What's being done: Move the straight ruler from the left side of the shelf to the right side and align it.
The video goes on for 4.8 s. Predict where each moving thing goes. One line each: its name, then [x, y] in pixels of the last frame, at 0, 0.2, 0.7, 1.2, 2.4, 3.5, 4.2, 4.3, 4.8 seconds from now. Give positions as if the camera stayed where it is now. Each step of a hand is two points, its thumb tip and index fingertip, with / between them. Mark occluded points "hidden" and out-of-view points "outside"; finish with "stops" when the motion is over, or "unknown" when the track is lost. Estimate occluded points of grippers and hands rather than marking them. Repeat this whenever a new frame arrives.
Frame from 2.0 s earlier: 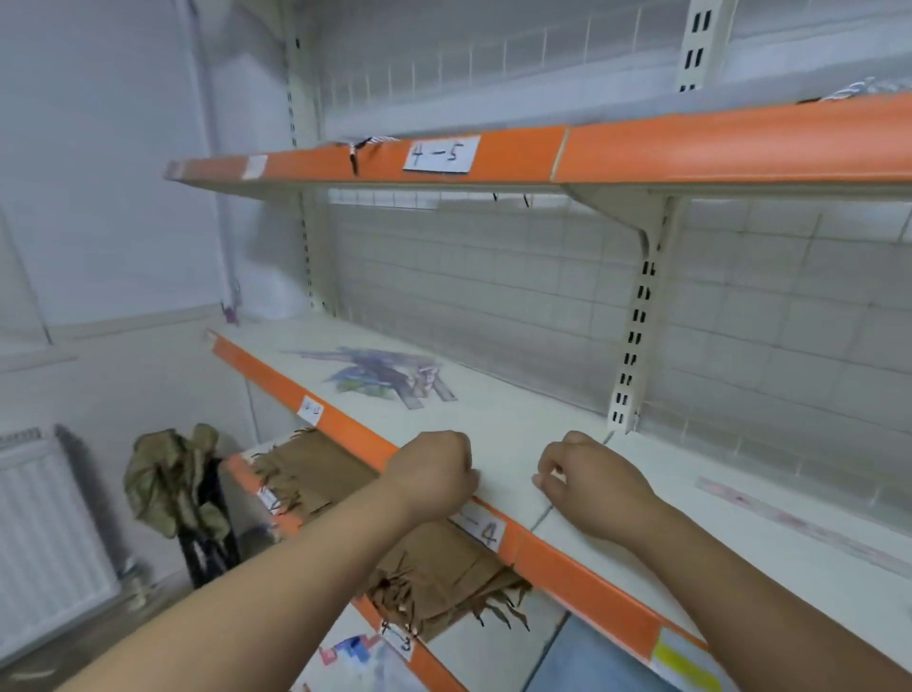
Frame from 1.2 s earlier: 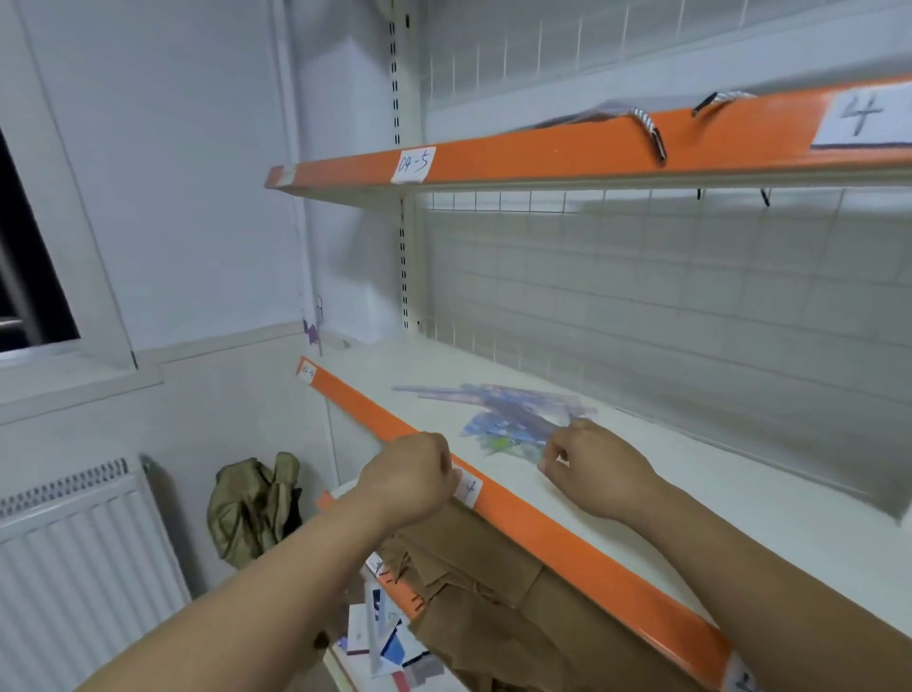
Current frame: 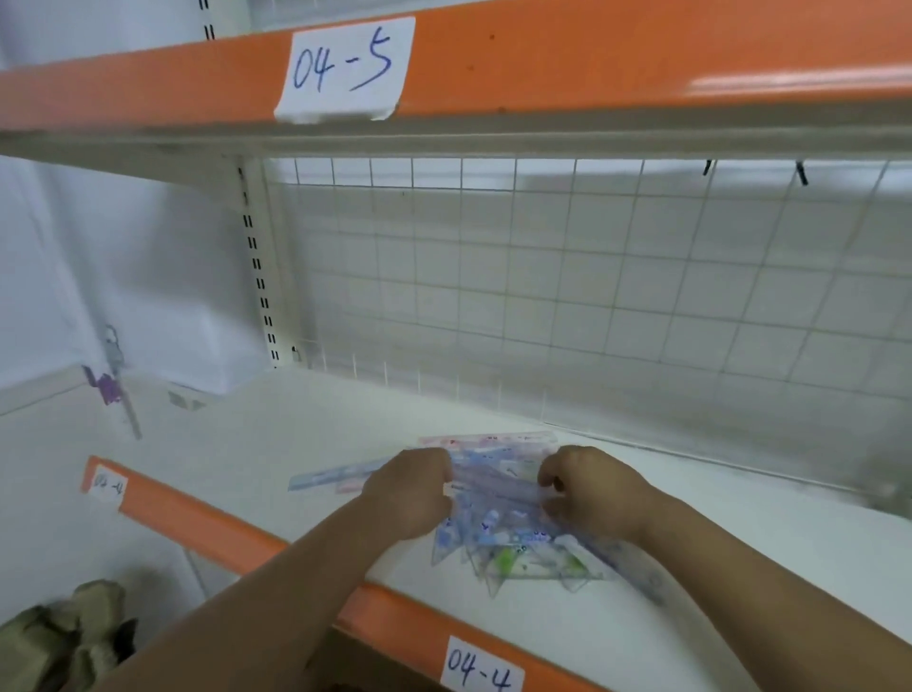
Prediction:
clear straight ruler: [499, 484] [496, 477] [544, 424] [500, 464] [587, 514] outside outside outside outside
left hand: [451, 493]/[448, 471] [448, 483]/[442, 450] [511, 480]/[501, 484] [441, 463]/[454, 473] [514, 491]/[514, 492] outside outside outside outside
right hand: [547, 496]/[539, 487] [572, 474]/[556, 489] [533, 459]/[542, 455] [535, 478]/[525, 452] [643, 538]/[635, 506] outside outside outside outside

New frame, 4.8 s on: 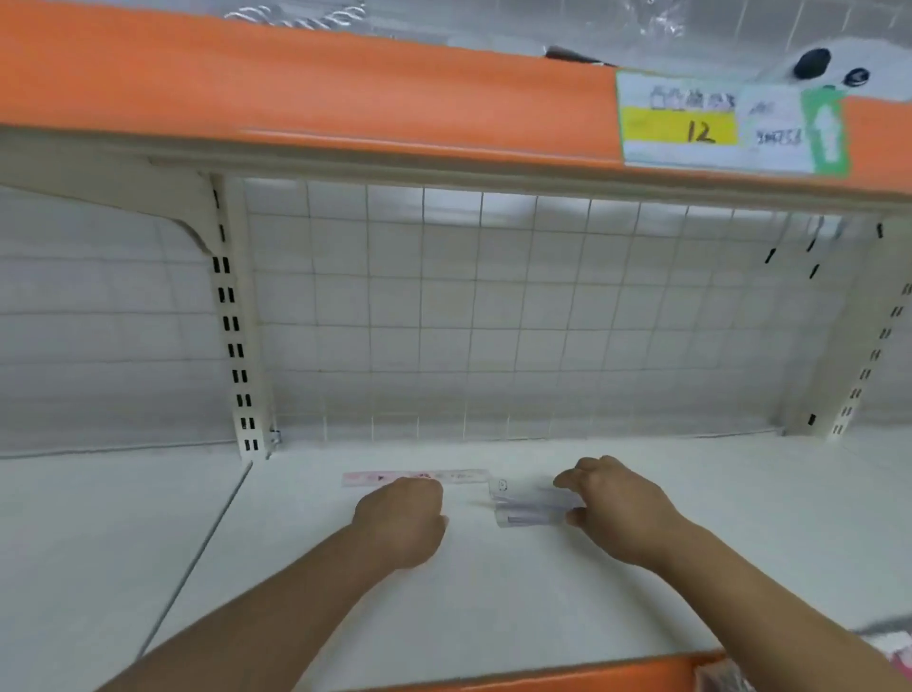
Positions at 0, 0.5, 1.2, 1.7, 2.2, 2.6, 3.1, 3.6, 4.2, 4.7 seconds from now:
clear straight ruler: [539, 492] [536, 506] [532, 511] [572, 510] stops
left hand: [442, 504]/[429, 510] [450, 527]/[435, 529] [436, 536]/[421, 537] [348, 560]/[344, 571] outside outside outside outside outside outside
right hand: [566, 499]/[550, 471] [564, 505]/[564, 503] [561, 506]/[564, 512] [422, 525]/[432, 526] outside outside outside outside outside outside

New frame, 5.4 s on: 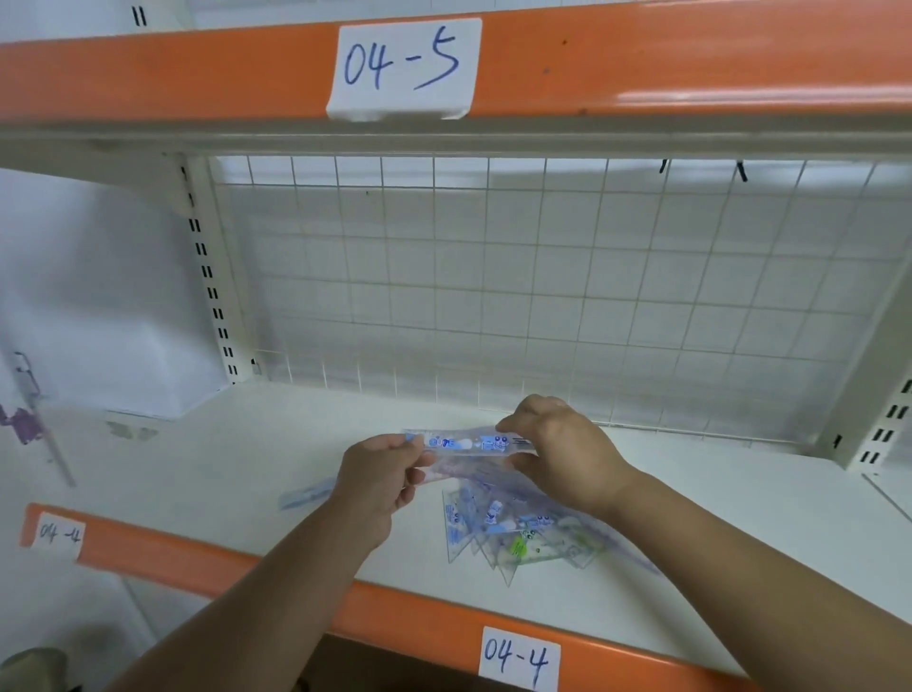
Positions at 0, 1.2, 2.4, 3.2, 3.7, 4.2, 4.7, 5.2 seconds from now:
blue patterned straight ruler: [470, 444] [795, 566] outside outside outside outside outside hidden
left hand: [422, 442]/[424, 441] [647, 525]/[655, 539] outside outside outside outside outside outside
right hand: [509, 445]/[492, 415] [856, 590]/[833, 531] outside outside outside outside outside outside

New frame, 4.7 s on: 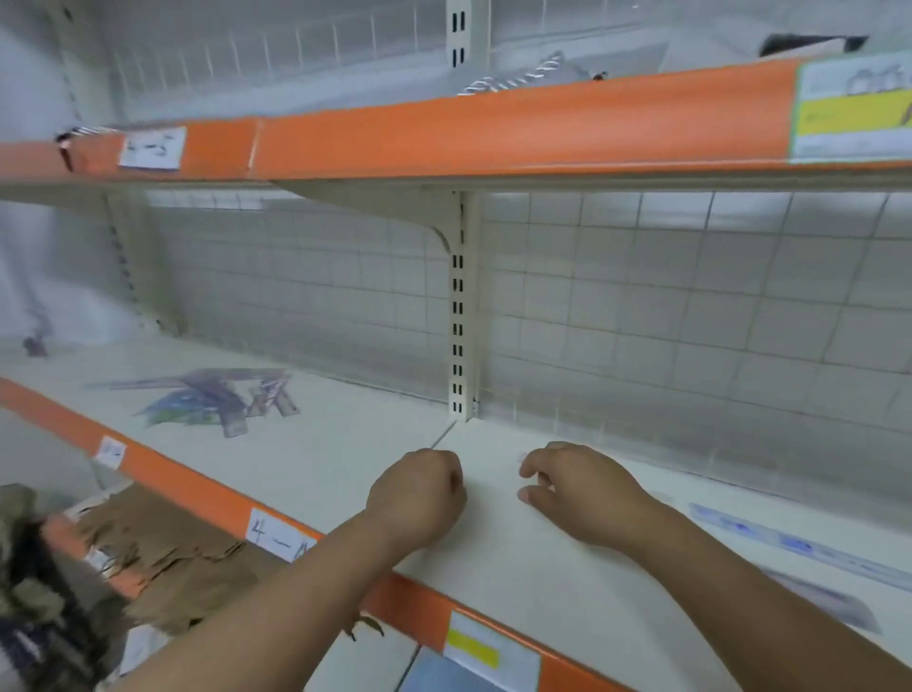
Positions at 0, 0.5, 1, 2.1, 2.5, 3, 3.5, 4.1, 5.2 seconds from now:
clear straight ruler: hidden hidden hidden [200, 385] [204, 386] [187, 352] [206, 353] [198, 367] [241, 401]
left hand: [453, 472]/[457, 480] [133, 469]/[134, 482] [81, 411]/[87, 419] [155, 380]/[158, 389] [174, 383]/[179, 344] [178, 363]/[175, 370] [169, 351]/[178, 348] [163, 358]/[168, 361] [192, 393]/[209, 384]
right hand: [515, 478]/[513, 461] [197, 475]/[215, 456] [160, 394]/[166, 399] [206, 394]/[229, 391] [196, 393]/[222, 381] [190, 373]/[172, 373] [227, 347]/[223, 342] [209, 384]/[210, 368] [246, 430]/[250, 407]

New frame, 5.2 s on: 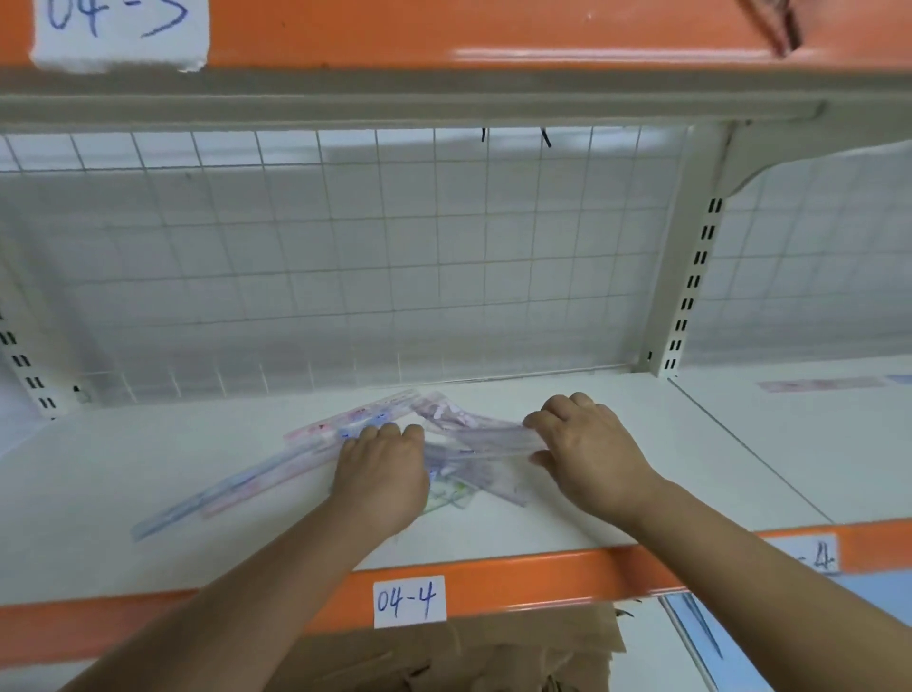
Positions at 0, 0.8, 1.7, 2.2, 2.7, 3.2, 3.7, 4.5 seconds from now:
clear straight ruler: [487, 441] [878, 457] outside outside outside outside outside outside
left hand: [417, 459]/[412, 438] [749, 452]/[742, 462] outside outside/[899, 386] outside outside outside outside/[903, 409]
right hand: [542, 471]/[538, 440] outside outside outside outside outside outside outside

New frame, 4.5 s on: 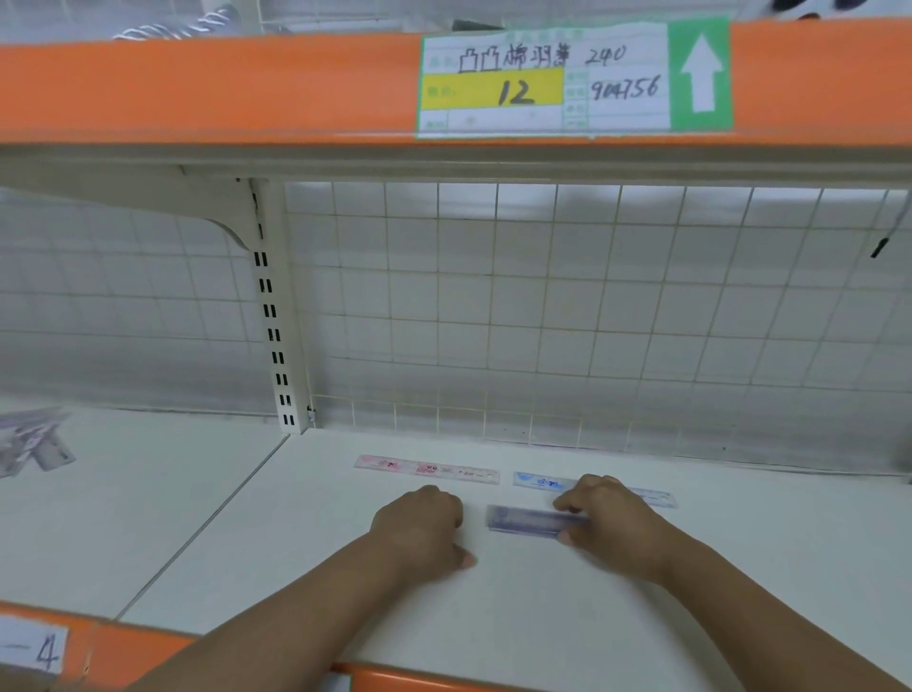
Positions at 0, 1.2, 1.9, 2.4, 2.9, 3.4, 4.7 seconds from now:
clear straight ruler: [542, 522] [556, 539] hidden hidden hidden hidden hidden
left hand: [473, 550]/[460, 513] [285, 526]/[277, 538] outside outside outside outside outside
right hand: [559, 526]/[565, 518] [330, 537]/[360, 540] outside outside outside outside outside

